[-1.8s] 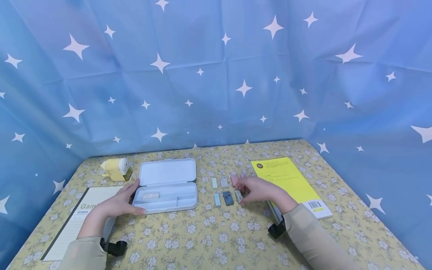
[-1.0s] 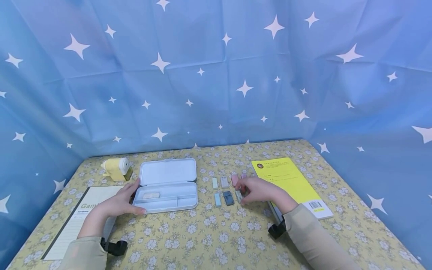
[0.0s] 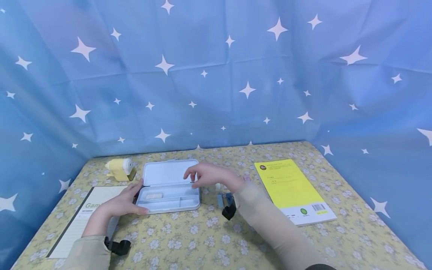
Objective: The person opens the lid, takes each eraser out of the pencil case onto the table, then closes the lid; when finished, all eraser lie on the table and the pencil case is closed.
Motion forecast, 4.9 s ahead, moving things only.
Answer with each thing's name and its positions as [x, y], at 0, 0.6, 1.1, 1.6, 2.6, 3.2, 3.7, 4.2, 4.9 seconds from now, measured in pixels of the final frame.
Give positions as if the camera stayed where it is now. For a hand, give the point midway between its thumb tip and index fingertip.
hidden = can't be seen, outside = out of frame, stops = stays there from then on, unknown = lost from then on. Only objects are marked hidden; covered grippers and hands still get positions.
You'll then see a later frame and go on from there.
white eraser: [155, 197] [155, 197] [155, 197] [155, 197] [153, 195] [153, 195] [155, 191] [161, 191] [178, 188]
right hand: [193, 184] [166, 186] [161, 191] [159, 194] [157, 194] [157, 194] [160, 190] [165, 191] [181, 189]

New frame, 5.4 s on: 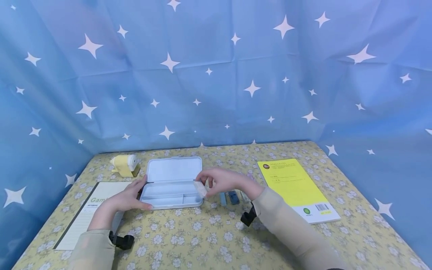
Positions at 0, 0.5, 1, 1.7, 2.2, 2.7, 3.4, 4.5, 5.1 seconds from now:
white eraser: [200, 188] [231, 193] [252, 192] [256, 194] [257, 195] [259, 197] hidden hidden hidden
right hand: [205, 190] [234, 192] [256, 192] [261, 194] [261, 196] [255, 187] [213, 158] [201, 158] [200, 157]

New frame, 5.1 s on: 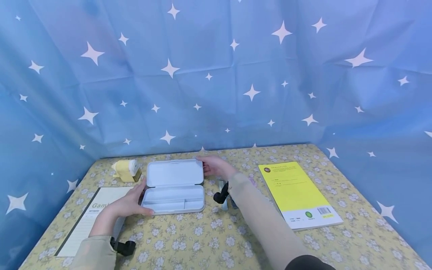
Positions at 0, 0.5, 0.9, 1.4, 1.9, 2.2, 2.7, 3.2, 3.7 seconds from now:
left hand: [155, 194] [153, 192] [147, 184] [155, 186] [162, 195] [163, 198] stops
right hand: [200, 160] [199, 163] [199, 171] [197, 188] [197, 194] [198, 196] stops

